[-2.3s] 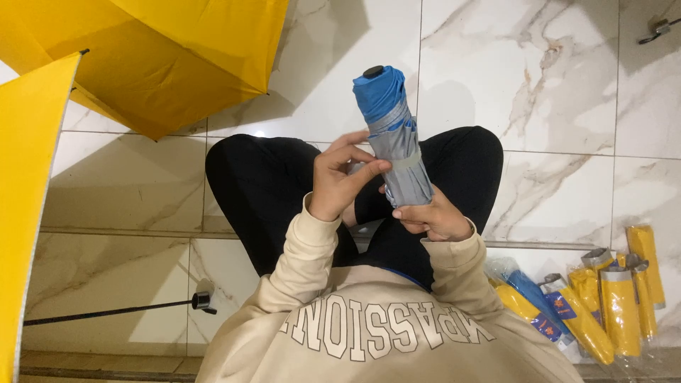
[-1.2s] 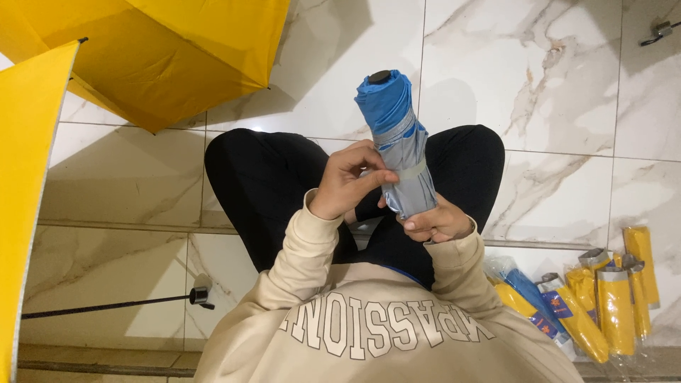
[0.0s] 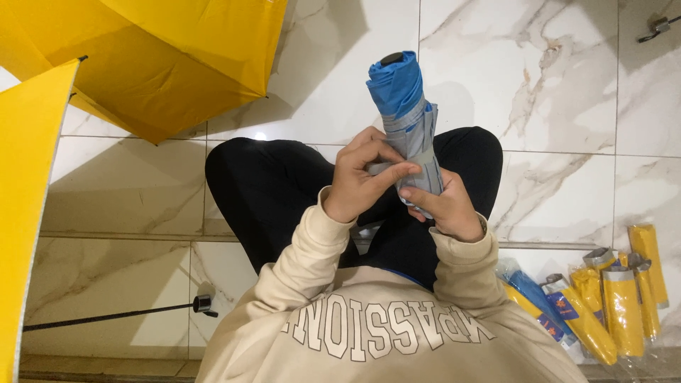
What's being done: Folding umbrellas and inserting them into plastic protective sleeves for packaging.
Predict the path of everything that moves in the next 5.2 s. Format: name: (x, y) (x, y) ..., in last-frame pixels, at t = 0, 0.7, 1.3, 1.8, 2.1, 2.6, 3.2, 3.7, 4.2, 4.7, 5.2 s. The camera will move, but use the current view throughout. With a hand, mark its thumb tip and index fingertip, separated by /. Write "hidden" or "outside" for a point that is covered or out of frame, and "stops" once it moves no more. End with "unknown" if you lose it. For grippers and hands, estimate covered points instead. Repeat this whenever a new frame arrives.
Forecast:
blue and silver folded umbrella: (410, 133) (415, 129) (433, 129) (431, 122) (439, 131) (464, 142) (466, 137) (458, 141) (437, 147) (411, 130) (410, 118)
left hand: (414, 166)/(404, 163) (403, 166)/(396, 163) (426, 165)/(416, 164) (431, 149)/(417, 153) (444, 172)/(432, 168) (439, 186)/(435, 175) (431, 182)/(428, 172) (430, 177)/(424, 172) (427, 177)/(441, 140) (399, 154)/(428, 133) (409, 122)/(389, 103)
right hand: (402, 191)/(406, 188) (399, 202)/(416, 200) (422, 222)/(420, 198) (459, 175)/(425, 150) (424, 186)/(425, 187) (455, 207)/(433, 189) (457, 200)/(428, 180) (455, 202)/(424, 175) (450, 215)/(415, 188) (418, 197)/(400, 188) (435, 178)/(417, 148)

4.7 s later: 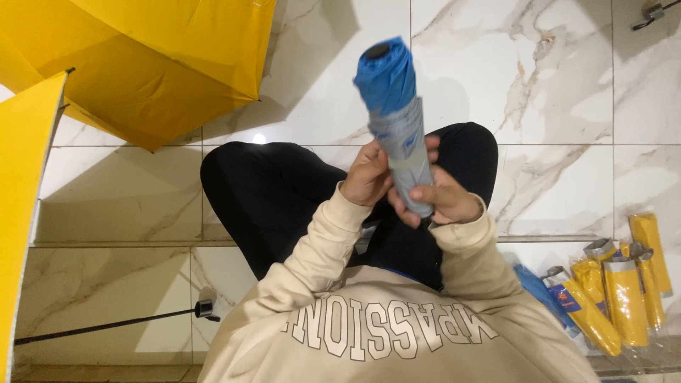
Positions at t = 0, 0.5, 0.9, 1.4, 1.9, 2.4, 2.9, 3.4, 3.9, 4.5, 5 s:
blue and silver folded umbrella: (398, 128) (398, 116) (400, 123) (393, 130) (382, 126) stops
left hand: (386, 152)/(415, 131) (396, 121)/(375, 102) (382, 125)/(382, 123) (375, 130)/(374, 134) (364, 129)/(363, 131) (362, 129)/(361, 132) (357, 130)/(358, 132) (361, 127)/(360, 129) stops
right hand: (408, 194)/(391, 186) (426, 175)/(408, 145) (407, 199)/(431, 194) (413, 195)/(423, 181) (405, 202)/(420, 201) (412, 194)/(418, 192) (409, 198)/(410, 201) (404, 197)/(403, 199) (395, 203)/(409, 197) (404, 204)/(407, 210) (403, 202)/(403, 204)

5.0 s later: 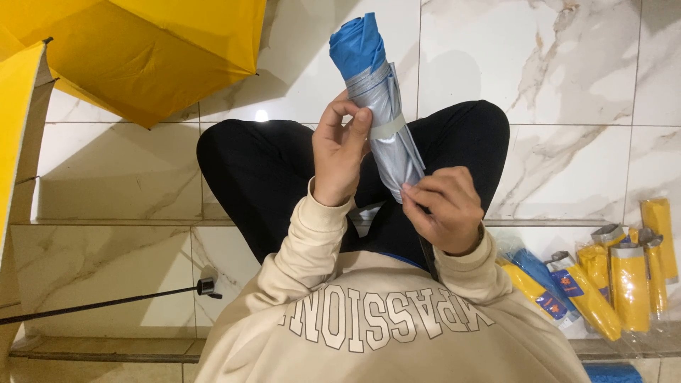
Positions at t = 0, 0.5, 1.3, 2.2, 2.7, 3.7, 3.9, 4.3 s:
blue and silver folded umbrella: (379, 107) (379, 110) (394, 105) (376, 110) (392, 103) (383, 112) (384, 116) (367, 123)
left hand: (364, 110)/(363, 114) (357, 114)/(358, 115) (376, 112)/(370, 118) (335, 102)/(368, 91) (422, 196)/(385, 103) (361, 97)/(361, 103) (355, 99)/(358, 103) (319, 106)/(370, 95)
right hand: (404, 189)/(405, 192) (396, 190)/(393, 193) (402, 167)/(407, 199) (408, 200)/(390, 191) (458, 153)/(401, 177) (382, 179)/(396, 196) (383, 188)/(398, 201) (370, 194)/(379, 191)

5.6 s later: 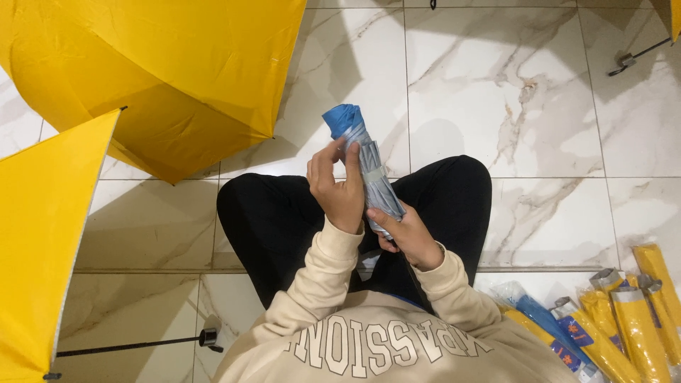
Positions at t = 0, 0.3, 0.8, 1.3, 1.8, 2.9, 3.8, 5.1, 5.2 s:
left hand: (356, 145)/(345, 139) (343, 147)/(341, 139) (346, 150)/(344, 149) (340, 157)/(344, 156) (330, 152)/(332, 152) (345, 151)/(341, 153) (348, 152)/(352, 153) (361, 157)/(357, 159) (371, 156)/(358, 154)
right hand: (368, 207)/(375, 215) (370, 212)/(379, 216) (370, 212)/(378, 214) (370, 223)/(373, 209) (381, 216)/(375, 204) (388, 219)/(386, 204) (376, 218)/(383, 189) (383, 205)/(377, 212) (379, 207)/(375, 208)

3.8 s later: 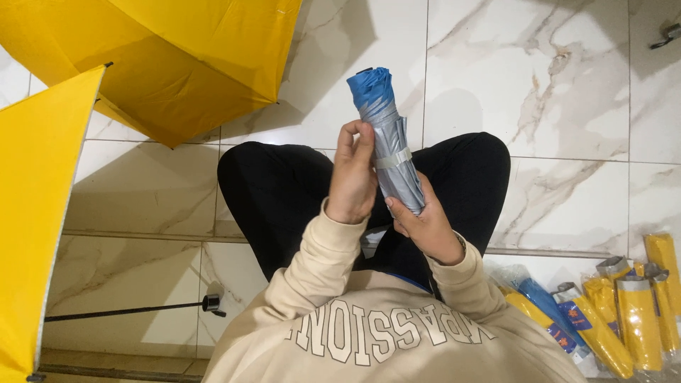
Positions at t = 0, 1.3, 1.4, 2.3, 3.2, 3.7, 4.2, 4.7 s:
blue and silver folded umbrella: (387, 143) (389, 145) (388, 147) (389, 149) (390, 148) (388, 146) (388, 155) (372, 153)
left hand: (363, 127)/(367, 127) (380, 136)/(375, 137) (391, 135)/(376, 132) (373, 137)/(372, 141) (378, 144)/(372, 141) (375, 140)/(362, 130) (372, 144)/(341, 160) (345, 142)/(351, 119)
right hand: (389, 200)/(397, 168) (397, 187)/(390, 194) (393, 190)/(388, 189) (387, 212)/(393, 177) (395, 202)/(402, 162) (391, 199)/(406, 157) (394, 220)/(396, 173) (370, 219)/(398, 164)

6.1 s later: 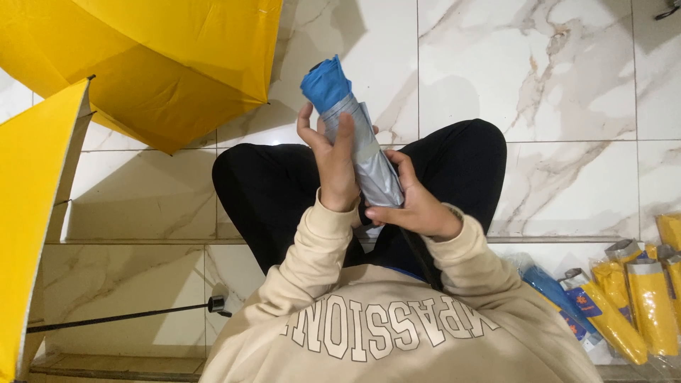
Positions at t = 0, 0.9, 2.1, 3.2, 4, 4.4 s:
blue and silver folded umbrella: (354, 134) (363, 132) (356, 166) (359, 168) (365, 170) (365, 168)
left hand: (346, 113)/(309, 105) (350, 134)/(345, 131) (348, 141)/(299, 92) (324, 132)/(323, 129) (335, 136)/(327, 136) (321, 126)/(328, 134)
right hand: (364, 217)/(376, 154) (386, 181)/(378, 193) (368, 211)/(366, 209) (369, 220)/(386, 189) (370, 227)/(396, 186) (369, 224)/(397, 181)

